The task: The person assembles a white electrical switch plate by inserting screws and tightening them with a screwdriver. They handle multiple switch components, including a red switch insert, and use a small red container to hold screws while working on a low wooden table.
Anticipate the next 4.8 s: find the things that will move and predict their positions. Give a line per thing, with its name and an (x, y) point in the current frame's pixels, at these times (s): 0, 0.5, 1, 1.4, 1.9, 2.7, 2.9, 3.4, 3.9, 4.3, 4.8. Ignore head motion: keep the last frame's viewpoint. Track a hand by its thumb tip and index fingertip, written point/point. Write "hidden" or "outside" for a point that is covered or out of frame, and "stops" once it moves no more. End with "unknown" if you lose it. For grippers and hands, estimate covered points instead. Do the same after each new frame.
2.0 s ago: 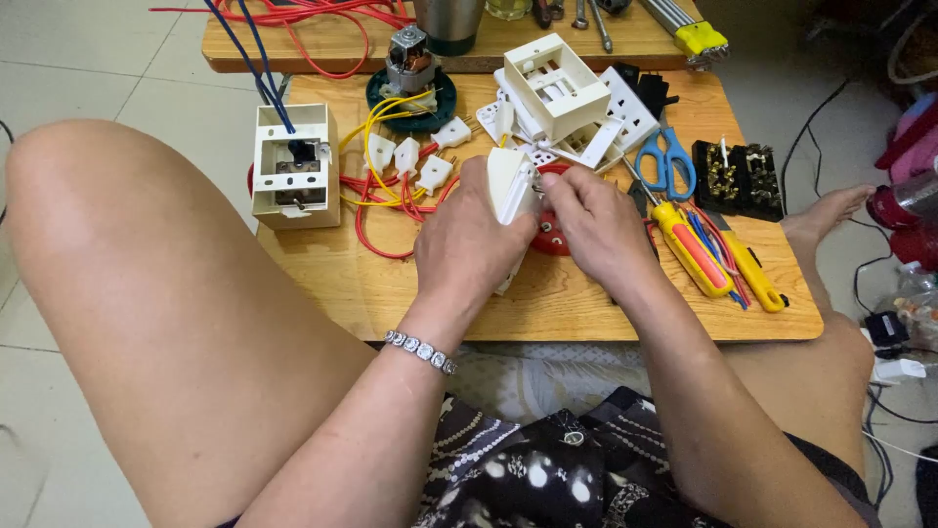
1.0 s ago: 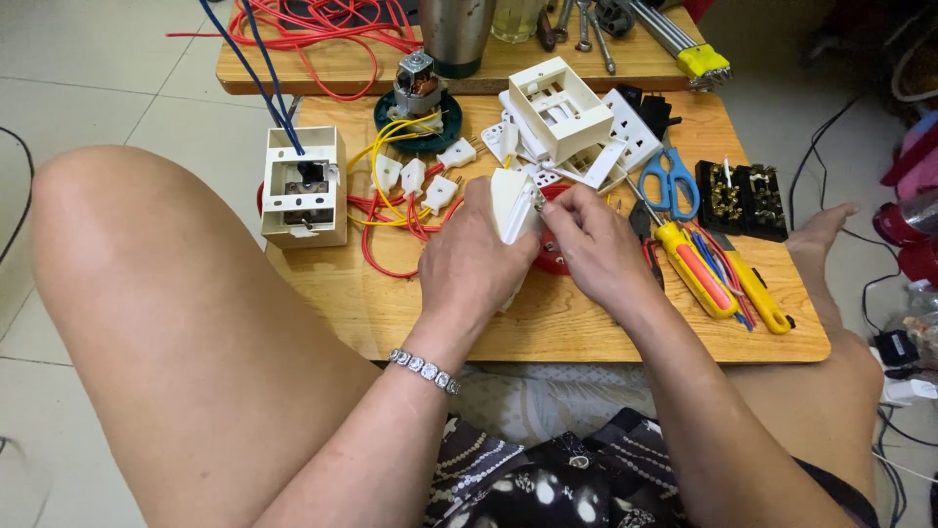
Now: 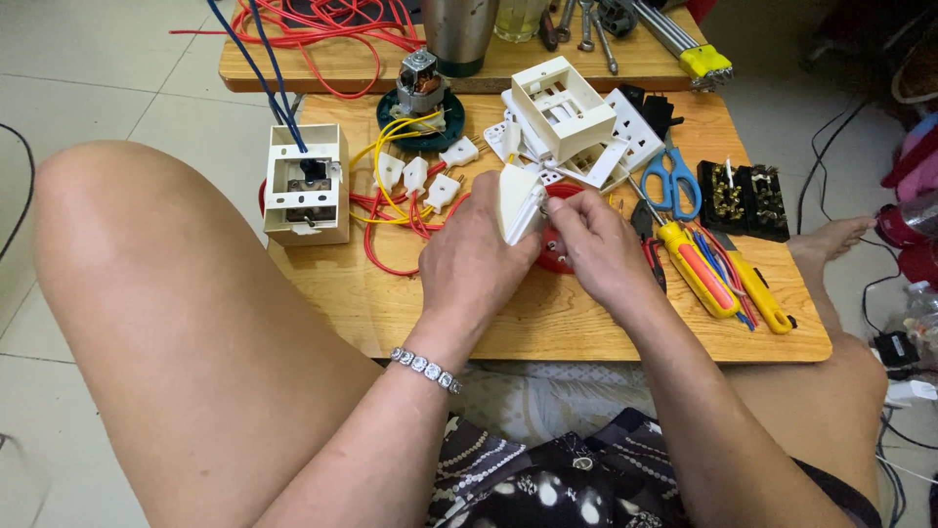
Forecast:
white switch box with faceplate: (520, 211) (518, 209) (519, 209) (520, 207) (522, 209) (493, 215) (494, 216) (497, 218) stops
small orange screwdriver: hidden hidden hidden hidden hidden (624, 230) (624, 230) (619, 228) (641, 226) (634, 208) (604, 227)
left hand: (530, 241)/(497, 192) (530, 236)/(495, 192) (528, 236)/(495, 186) (530, 238)/(497, 187) (534, 238)/(501, 189) (515, 215)/(462, 178) (519, 217)/(465, 178) (515, 226)/(470, 190) stops
right hand: (554, 206)/(550, 226) (571, 199)/(556, 223) (552, 205)/(546, 219) (547, 200)/(549, 215) (557, 199)/(551, 229) (605, 280)/(630, 258) (599, 263)/(627, 251) (616, 251)/(633, 261) (647, 240)/(656, 233) (654, 223)/(649, 206) (614, 242)/(612, 224)

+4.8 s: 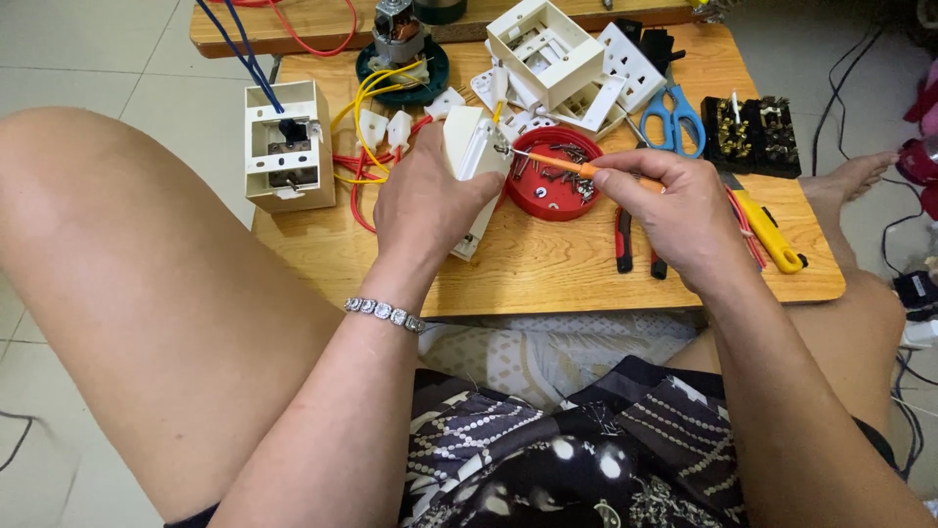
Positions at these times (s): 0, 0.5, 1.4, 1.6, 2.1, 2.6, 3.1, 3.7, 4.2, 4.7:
small orange screwdriver: (586, 170) (580, 176) (580, 179) (573, 183) (574, 185) (572, 189) (577, 189) (571, 191) (572, 197) (569, 199)
left hand: (488, 183)/(447, 145) (489, 182)/(448, 137) (486, 187)/(452, 142) (487, 184)/(452, 140) (489, 190)/(457, 146) (490, 189)/(458, 146) (488, 189)/(457, 146) (487, 186)/(456, 144) (490, 192)/(462, 149) (486, 194)/(463, 154)
right hand: (601, 188)/(599, 169) (602, 187)/(594, 177) (593, 203)/(596, 183) (595, 192)/(586, 204) (593, 181)/(586, 221) (589, 189)/(581, 221) (564, 215)/(581, 191) (588, 195)/(579, 211) (591, 188)/(580, 212) (581, 192)/(571, 228)

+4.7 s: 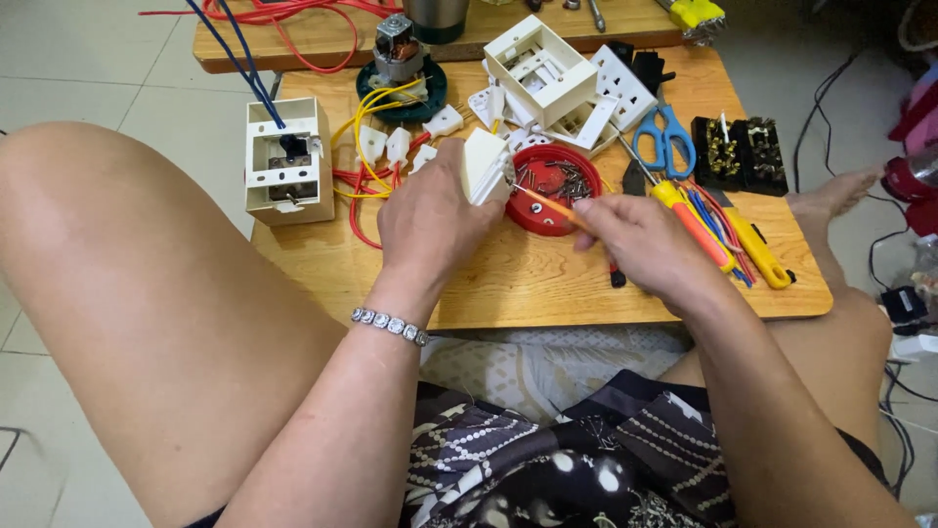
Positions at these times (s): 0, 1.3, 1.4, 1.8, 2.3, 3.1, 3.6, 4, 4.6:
white switch box with faceplate: (485, 173) (486, 172) (487, 172) (487, 170) (488, 169) (490, 185) (488, 186) (491, 194) (493, 191)
small orange screwdriver: (567, 214) (569, 209) (570, 209) (566, 205) (570, 204) (572, 205) (568, 200) (568, 197) (598, 147)
left hand: (487, 208)/(464, 168) (492, 207)/(465, 163) (491, 210)/(463, 168) (493, 207)/(466, 166) (498, 199)/(469, 157) (502, 208)/(472, 131) (506, 203)/(465, 134) (507, 206)/(464, 144) (527, 165)/(474, 148)
right hand: (579, 207)/(569, 242) (587, 207)/(577, 245) (564, 229)/(570, 211) (582, 207)/(571, 222) (574, 230)/(577, 205) (584, 206)/(579, 237) (586, 216)/(571, 202) (589, 203)/(566, 189) (605, 175)/(597, 156)

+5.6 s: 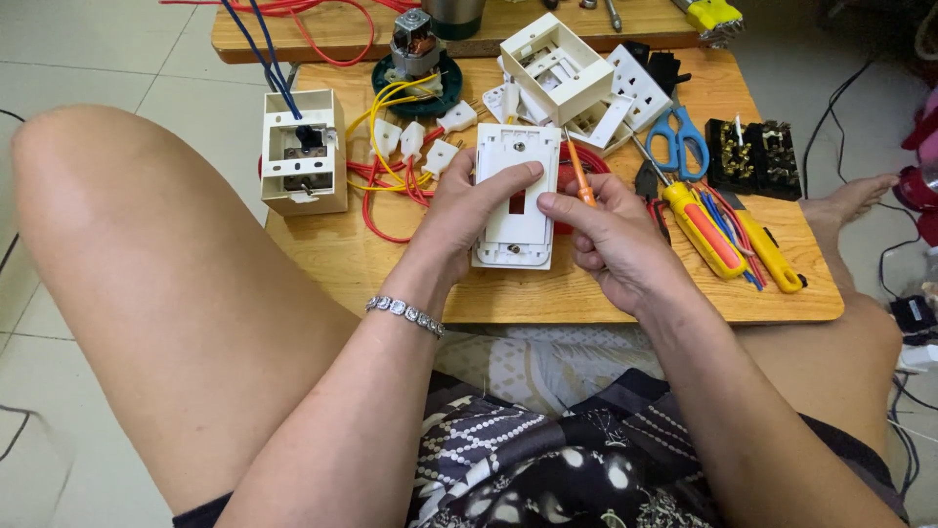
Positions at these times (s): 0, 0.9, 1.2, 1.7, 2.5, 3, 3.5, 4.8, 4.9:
white switch box with faceplate: (514, 197) (492, 177) (494, 175) (497, 162) stops
small orange screwdriver: (583, 186) (570, 188) (571, 190) (569, 203) (569, 215) (569, 213) (568, 211) (556, 212) (557, 211)
left hand: (548, 170)/(510, 155) (519, 184)/(472, 148) (518, 184)/(476, 149) (507, 197)/(474, 152) (505, 201)/(481, 156) (507, 200)/(479, 154) (505, 201)/(476, 148) stops
right hand: (539, 197)/(569, 188) (579, 211)/(573, 179) (582, 213)/(573, 184) (584, 207)/(567, 199) (566, 228)/(562, 207) (569, 235)/(570, 209) (570, 228)/(568, 208) (553, 222)/(552, 207) (553, 228)/(560, 207)

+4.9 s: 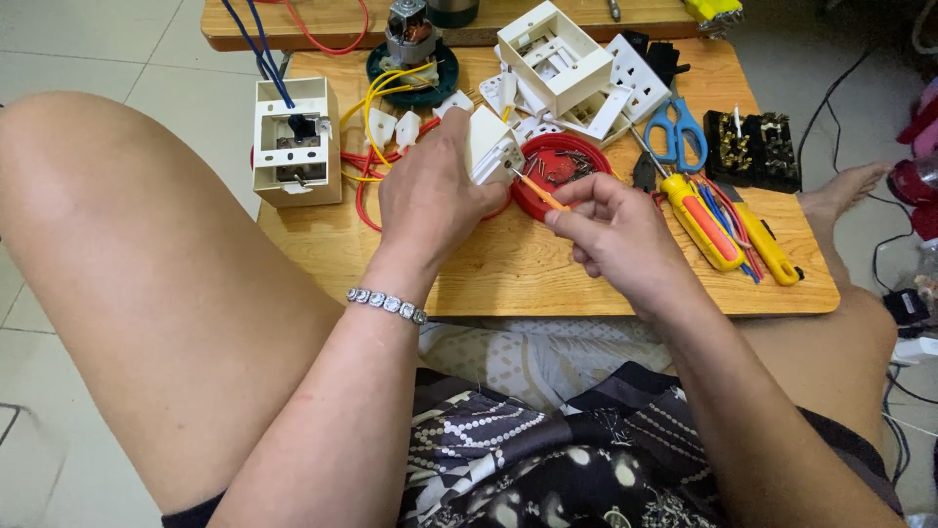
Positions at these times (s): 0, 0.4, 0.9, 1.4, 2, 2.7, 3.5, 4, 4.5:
small orange screwdriver: (555, 205) (560, 206) (560, 206) (554, 203) (564, 219) (567, 219) (559, 210) (574, 220) (578, 222)
right hand: (550, 222)/(558, 202) (555, 221)/(563, 203) (551, 221)/(557, 200) (556, 216)/(554, 205) (566, 198)/(550, 208) (569, 197)/(552, 205) (564, 196)/(545, 201) (577, 202)/(554, 194) (576, 196)/(549, 191)

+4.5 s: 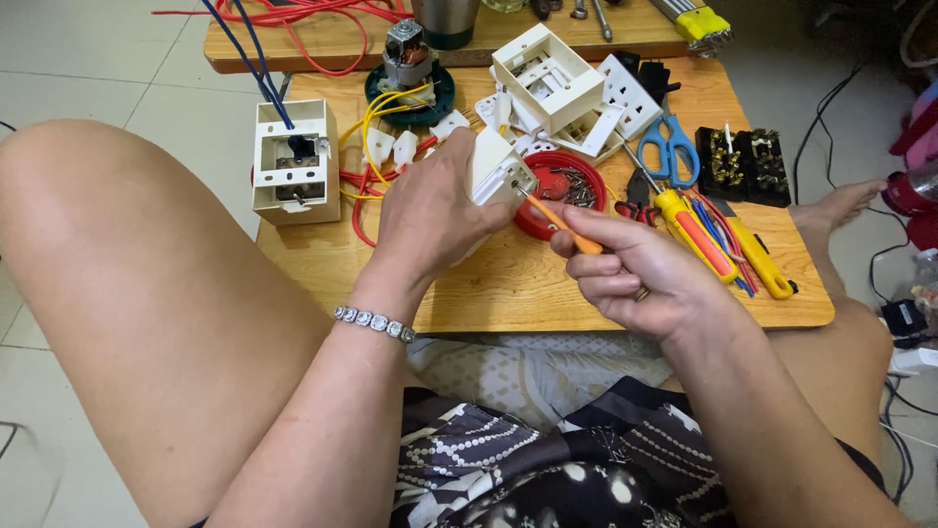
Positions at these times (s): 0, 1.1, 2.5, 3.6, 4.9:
white switch box with faceplate: (498, 172) (484, 186) (500, 171) (502, 141) (544, 154)
small orange screwdriver: (572, 235) (555, 239) (573, 220) (577, 240) (620, 220)
left hand: (505, 211)/(480, 163) (497, 216)/(484, 139) (483, 134)/(485, 76) (453, 129)/(420, 90) (523, 153)/(506, 129)
right hand: (569, 209)/(542, 204) (553, 222)/(534, 208) (556, 198)/(539, 206) (550, 188)/(528, 183) (594, 168)/(592, 152)

